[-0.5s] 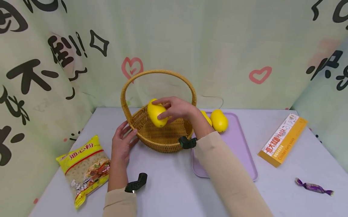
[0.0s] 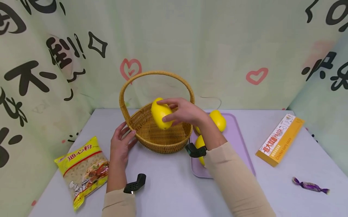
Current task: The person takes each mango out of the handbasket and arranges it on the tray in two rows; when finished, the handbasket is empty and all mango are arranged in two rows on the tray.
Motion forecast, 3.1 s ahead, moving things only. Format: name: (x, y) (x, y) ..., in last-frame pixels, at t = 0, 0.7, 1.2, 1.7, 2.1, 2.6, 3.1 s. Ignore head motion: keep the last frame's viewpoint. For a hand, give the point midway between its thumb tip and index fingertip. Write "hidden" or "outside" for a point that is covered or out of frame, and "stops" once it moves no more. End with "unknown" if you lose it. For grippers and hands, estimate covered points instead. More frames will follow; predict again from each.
yellow mango: (162, 113) (180, 116) (197, 120) (216, 130) (225, 142) (225, 148) (224, 149)
right hand: (165, 112) (184, 115) (202, 121) (220, 131) (228, 139) (227, 145) (228, 145)

